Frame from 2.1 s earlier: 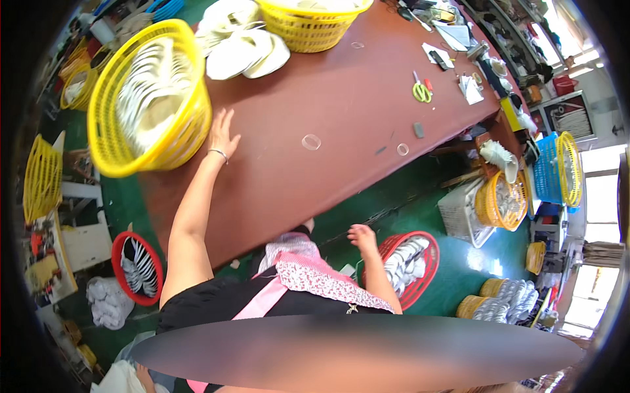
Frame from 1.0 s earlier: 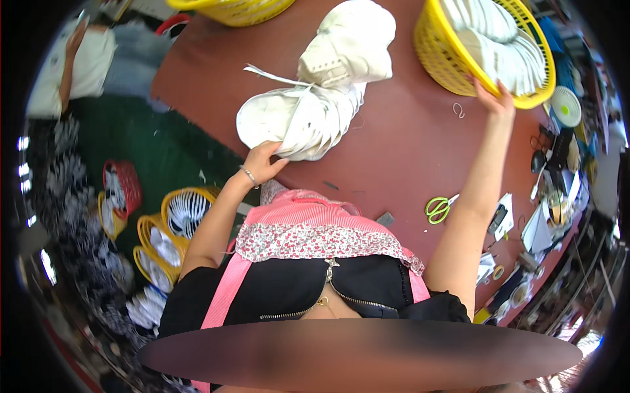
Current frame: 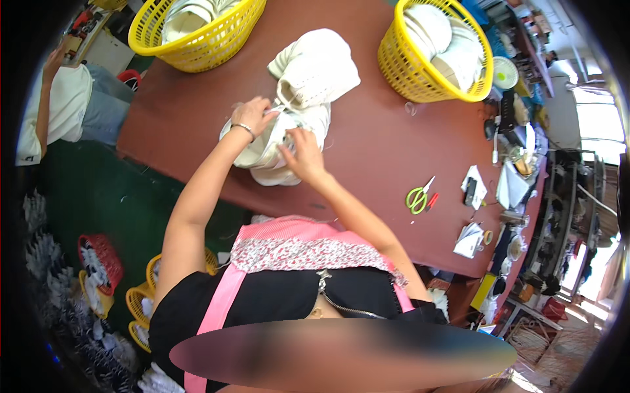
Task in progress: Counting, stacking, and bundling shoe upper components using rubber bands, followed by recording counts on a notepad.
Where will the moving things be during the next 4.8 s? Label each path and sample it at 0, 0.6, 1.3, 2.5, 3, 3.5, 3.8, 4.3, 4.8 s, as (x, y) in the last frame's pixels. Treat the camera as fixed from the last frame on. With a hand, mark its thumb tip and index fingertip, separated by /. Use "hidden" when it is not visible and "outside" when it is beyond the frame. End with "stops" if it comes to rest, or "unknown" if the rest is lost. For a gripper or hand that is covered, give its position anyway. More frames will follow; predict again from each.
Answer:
stack of white shoe uppers: (295, 108) (298, 108) (359, 120) (346, 104) (351, 112) (337, 113) (336, 110) (330, 100) (294, 90)
white tie string: (279, 108) (268, 131) (239, 77) (360, 207) (449, 208) (487, 230) (494, 242) stops
left hand: (275, 114)/(267, 111) (229, 179)/(229, 180) (110, 89)/(117, 86) (329, 143)/(324, 117) (363, 169)/(367, 161) (362, 188)/(355, 147) (372, 183)/(347, 146) (355, 122)/(340, 112) (398, 149)/(392, 141)
right hand: (280, 149)/(289, 131) (302, 113)/(304, 113) (455, 131)/(452, 132) (362, 192)/(357, 197) (527, 236)/(525, 232) (470, 202)/(475, 202) (376, 154)/(390, 147) (380, 130)/(376, 121) (412, 167)/(432, 156)

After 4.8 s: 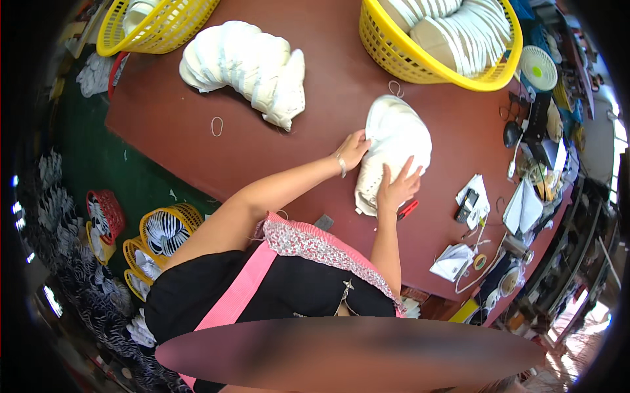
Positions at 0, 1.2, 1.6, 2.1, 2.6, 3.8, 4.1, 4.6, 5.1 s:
stack of white shoe uppers: (246, 67) (253, 58) (302, 110) (322, 172) (316, 182) (316, 176) (317, 176) (319, 175) (317, 167)
curved stack of white shoe uppers: (396, 149) (408, 163) stops
white shoe upper: hidden hidden hidden hidden hidden (301, 165) (300, 160) (295, 155) (254, 105)
left hand: (369, 141)/(368, 129) (224, 60)/(222, 58) (290, 95)/(312, 100) (287, 205)/(283, 155) (294, 224)/(284, 208) (275, 142)/(277, 150) (271, 133)/(269, 149) (265, 129)/(269, 146) (243, 116)/(238, 115)
right hand: (386, 166)/(415, 157) (300, 112)/(307, 82) (285, 176)/(269, 152) (315, 186)/(333, 167) (337, 186)/(325, 177) (342, 180)/(330, 175) stops

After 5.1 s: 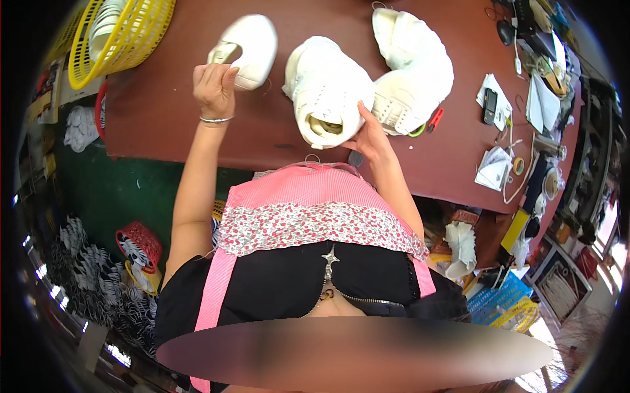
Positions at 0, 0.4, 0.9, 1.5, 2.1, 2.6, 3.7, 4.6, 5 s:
stack of white shoe uppers: (329, 92) (329, 91) (333, 97) (327, 88) (327, 86) (329, 91) (321, 78) (314, 78) (318, 75)
white shoe upper: (244, 51) (236, 70) (236, 70) hidden hidden hidden hidden hidden hidden
white shoe upper: hidden hidden (324, 77) (238, 68) (210, 76) (210, 76) (210, 76) hidden hidden
white shoe upper: hidden hidden hidden hidden (331, 95) (326, 75) (262, 42) stops
white shoe upper: hidden hidden hidden hidden hidden hidden (321, 81) (204, 78) (204, 78)
left hand: (237, 65)/(232, 69) (304, 135)/(300, 106) (304, 80)/(305, 74) (241, 98)/(233, 93) (307, 131)/(310, 114) (304, 95)/(309, 89) (298, 105)/(298, 89) (276, 117)/(270, 92) (301, 118)/(301, 100)
right hand: (362, 101)/(347, 104) (364, 97)/(345, 101) (360, 99)/(343, 101) (362, 101)/(344, 104) (360, 96)/(340, 101) (355, 97)/(336, 103) (359, 83)/(327, 86) (341, 89)/(324, 92) (350, 90)/(326, 97)

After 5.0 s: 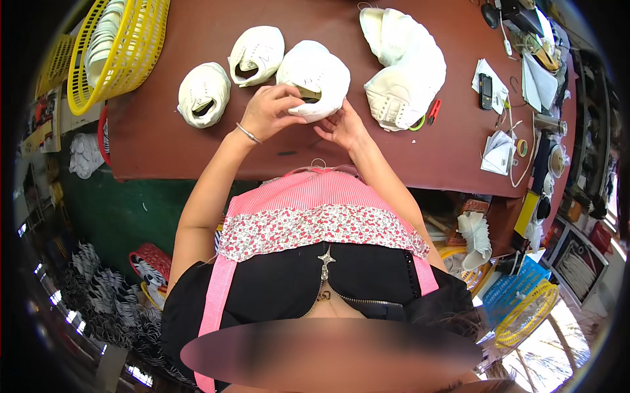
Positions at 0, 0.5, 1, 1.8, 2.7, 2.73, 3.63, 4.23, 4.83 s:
white shoe upper: hidden hidden (311, 87) (215, 75) (196, 92) (196, 92) hidden hidden hidden
white shoe upper: hidden hidden hidden hidden (310, 80) (309, 79) (192, 95) stops
white shoe upper: hidden hidden hidden hidden hidden hidden hidden (297, 71) (252, 51)
left hand: (302, 123)/(299, 106) (294, 99)/(295, 76) (301, 122)/(298, 109) (237, 127)/(236, 118) (295, 85)/(297, 86) (294, 83)/(296, 85) (279, 117)/(273, 98) (271, 77)/(273, 72) (246, 80)/(244, 73)
right hand: (345, 92)/(323, 101) (311, 100)/(344, 85) (345, 92)/(332, 96) (338, 92)/(325, 98) (335, 96)/(324, 101) (334, 97)/(323, 101) (335, 102)/(328, 100) (339, 88)/(332, 90) (322, 78)/(318, 86)

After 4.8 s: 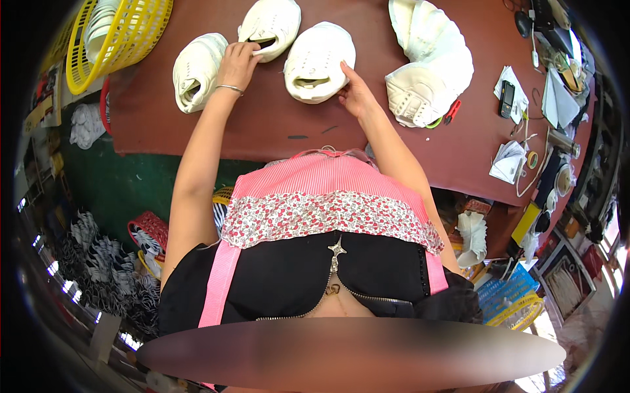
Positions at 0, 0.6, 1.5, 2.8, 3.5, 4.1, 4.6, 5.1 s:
stack of white shoe uppers: (319, 63) (330, 90) (330, 99) (345, 112) (346, 110) (351, 110) (353, 110) (359, 116)
white shoe upper: hidden (322, 82) (196, 72) stops
left hand: (261, 58)/(259, 50) (317, 98)/(307, 64) (200, 103)/(192, 94) (291, 83)/(295, 96) (291, 86)/(293, 95) (288, 73)/(299, 89) (298, 89)/(302, 97) (299, 77)/(296, 97)
right hand: (342, 63)/(336, 70) (365, 66)/(336, 61) (364, 83)/(346, 73) (340, 121)/(347, 102) (355, 110)/(360, 95) (354, 117)/(359, 105) (359, 112)/(364, 101) (343, 132)/(347, 123)

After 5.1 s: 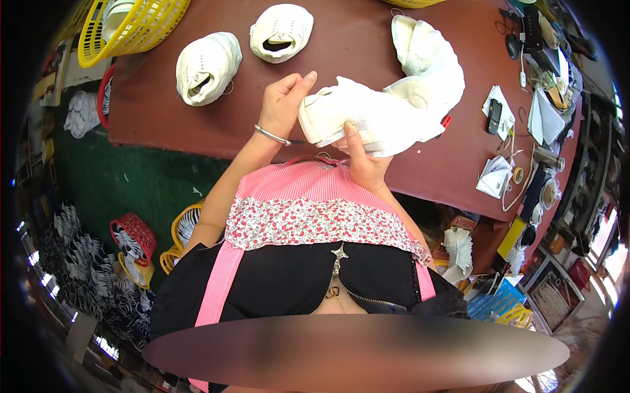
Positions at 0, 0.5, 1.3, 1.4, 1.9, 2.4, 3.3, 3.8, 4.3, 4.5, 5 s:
stack of white shoe uppers: (362, 118) (356, 119) (324, 141) (327, 142) (337, 148) (328, 149) (364, 120) (376, 117) (358, 131) (363, 125) (359, 112)
small gray block: hidden hidden (369, 146) (366, 132) hidden hidden (406, 163) stops
white shoe upper: hidden hidden hidden hidden hidden hidden (380, 121) (287, 116) (297, 115) (297, 115) hidden
white shoe upper: hidden hidden hidden hidden hidden hidden hidden hidden (350, 130) (316, 103) (269, 102)
left hand: (309, 78)/(304, 97) (307, 83)/(307, 97) (327, 147)/(328, 125) (329, 149)/(330, 129) (330, 162)/(338, 139) (327, 156)/(331, 139) (329, 163)/(341, 144) (275, 148)/(270, 140) (346, 147)/(341, 116) (291, 136)/(275, 121) (283, 132)/(276, 119)
right hand: (347, 131)/(351, 123) (352, 126)/(356, 114) (354, 146)/(365, 144) (348, 132)/(354, 130) (336, 86)/(346, 92) (318, 105)/(325, 111) (392, 138)/(375, 131) (397, 124)/(382, 112) (394, 123)/(367, 109) (402, 126)/(381, 109) (403, 118)/(381, 100)

